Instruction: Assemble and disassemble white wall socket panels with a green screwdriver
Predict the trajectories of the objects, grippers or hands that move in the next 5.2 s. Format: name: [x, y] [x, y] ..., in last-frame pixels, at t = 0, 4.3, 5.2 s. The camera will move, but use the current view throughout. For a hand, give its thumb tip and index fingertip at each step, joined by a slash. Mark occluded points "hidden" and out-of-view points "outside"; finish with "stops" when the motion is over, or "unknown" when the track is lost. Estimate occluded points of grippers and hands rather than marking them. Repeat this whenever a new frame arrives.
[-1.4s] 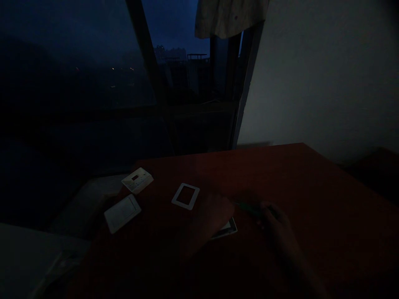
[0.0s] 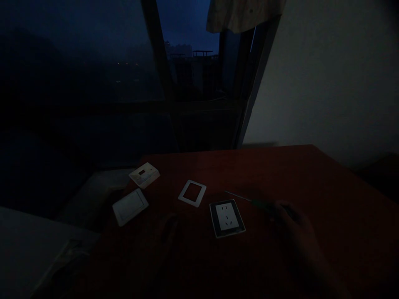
green screwdriver: [258, 203] [219, 190] [217, 184]
right hand: [276, 205]/[272, 205] [220, 190]/[207, 178] [215, 185]/[209, 170]

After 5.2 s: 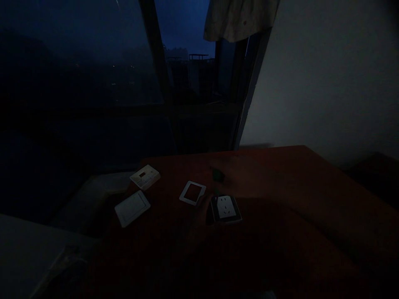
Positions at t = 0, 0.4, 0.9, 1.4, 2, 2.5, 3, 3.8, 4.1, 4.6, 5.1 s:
green screwdriver: [217, 183] [218, 185] [223, 183] [220, 185] [220, 185] [220, 185] [220, 185] [223, 184] [222, 185] [228, 183] [244, 192]
left hand: [223, 223]/[214, 192] [224, 223]/[214, 193] [222, 223]/[213, 193] [222, 223]/[214, 193] [222, 223]/[213, 193] [222, 223]/[213, 193] [222, 223]/[213, 193] [221, 223]/[212, 194] [222, 224]/[212, 194] [218, 222]/[211, 194] [214, 209]/[216, 210]
right hand: [215, 183]/[209, 170] [212, 175]/[215, 166] [221, 176]/[220, 168] [218, 184]/[212, 172] [216, 181]/[216, 175] [219, 183]/[218, 176] [221, 187]/[212, 177] [223, 184]/[217, 175] [221, 179]/[217, 170] [237, 183]/[228, 177] [259, 186]/[259, 186]

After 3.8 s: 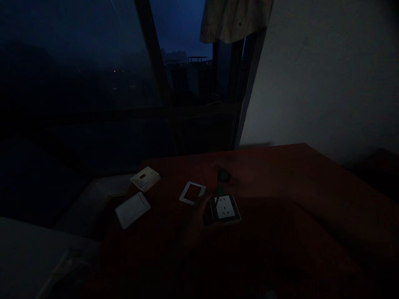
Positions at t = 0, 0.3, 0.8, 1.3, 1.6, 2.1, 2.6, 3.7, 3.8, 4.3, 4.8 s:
green screwdriver: [221, 184] [221, 184] [227, 182] [244, 191] [245, 197] [245, 197] [245, 198] [250, 198] stops
left hand: [222, 224]/[213, 194] [222, 224]/[212, 194] [219, 223]/[211, 195] [214, 210]/[216, 211] [215, 209]/[217, 211] [211, 207]/[213, 207] [214, 207]/[216, 209] [171, 201]/[174, 200] [166, 204]/[168, 203] [176, 201]/[179, 198] [224, 223]/[222, 199]
right hand: [221, 183]/[215, 175] [220, 179]/[216, 170] [235, 182]/[227, 176] [260, 186]/[260, 185] [261, 193]/[259, 192] [260, 194]/[258, 193] [260, 194]/[259, 193] [253, 202]/[248, 200] stops

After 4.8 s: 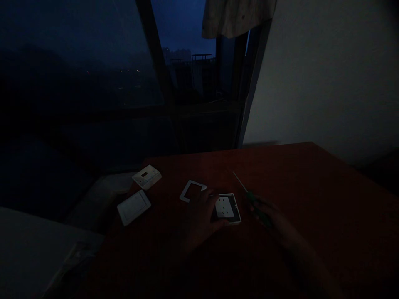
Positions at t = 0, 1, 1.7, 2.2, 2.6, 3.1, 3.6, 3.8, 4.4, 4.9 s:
green screwdriver: [251, 198] [250, 198] [245, 202] [241, 202] [242, 202] [241, 198] [240, 197] [238, 187] [218, 188] [224, 195]
five-hole socket module: [224, 207] [223, 209] [223, 217] [224, 208] [202, 218] [200, 225] [202, 221] [199, 223] stops
white socket back box: [226, 210] [226, 210] [227, 208] [226, 212] [225, 211] [228, 207] [227, 202] [224, 191] [178, 176] [171, 175]
left hand: [224, 223]/[223, 198] [224, 233]/[221, 204] [223, 216]/[226, 206] [220, 226]/[225, 206] [204, 233]/[204, 200] [200, 244]/[202, 208] [213, 227]/[211, 198] [211, 209]/[212, 188] [178, 190]/[183, 189] [191, 194]/[192, 191]
right hand: [254, 203]/[249, 200] [253, 203]/[247, 199] [242, 207]/[242, 211] [234, 213]/[234, 208] [236, 211]/[238, 211] [239, 206]/[238, 203] [239, 205]/[237, 200] [236, 195]/[235, 192] [218, 195]/[217, 194] [224, 203]/[223, 202]

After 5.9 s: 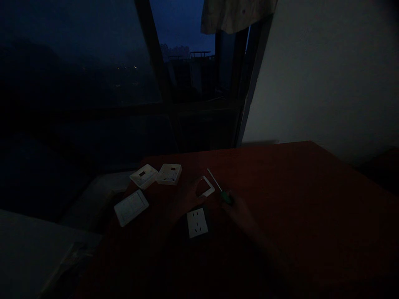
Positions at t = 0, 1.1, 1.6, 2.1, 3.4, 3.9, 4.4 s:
green screwdriver: [224, 194] [229, 199] [230, 197] [221, 193] [211, 216] [214, 215] [217, 218]
five-hole socket module: [197, 223] [197, 223] [197, 223] [197, 223] [197, 227] [202, 226] [208, 228]
white square cover frame: [203, 187] [206, 203] [206, 204] [201, 215] [198, 227] [202, 227] [208, 228]
left hand: [204, 197]/[206, 177] [204, 219]/[210, 192] [191, 204]/[192, 195] [192, 207]/[193, 204] [188, 229]/[186, 223] [195, 237]/[189, 211] [208, 253]/[206, 210]
right hand: [224, 203]/[223, 202] [221, 206]/[222, 209] [223, 203]/[223, 208] [216, 197]/[218, 208] [211, 225]/[211, 222] [213, 223]/[211, 213] [217, 226]/[214, 216]

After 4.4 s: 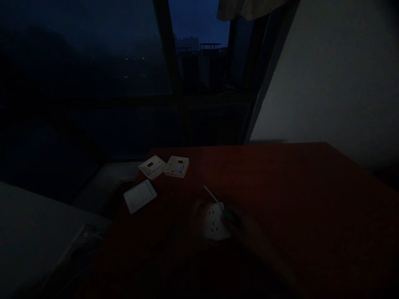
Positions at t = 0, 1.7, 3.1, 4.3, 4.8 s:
green screwdriver: [225, 212] [233, 211] [171, 209] stops
five-hole socket module: [214, 221] [175, 181] stops
white square cover frame: [214, 221] [175, 181] stops
left hand: [213, 245]/[213, 204] [178, 191]/[178, 171] [219, 227]/[227, 219] [230, 196]/[234, 203] [231, 196]/[234, 203]
right hand: [224, 220]/[221, 210] [230, 219]/[228, 218] [214, 206]/[209, 198] [234, 194]/[230, 201] [234, 194]/[229, 200]

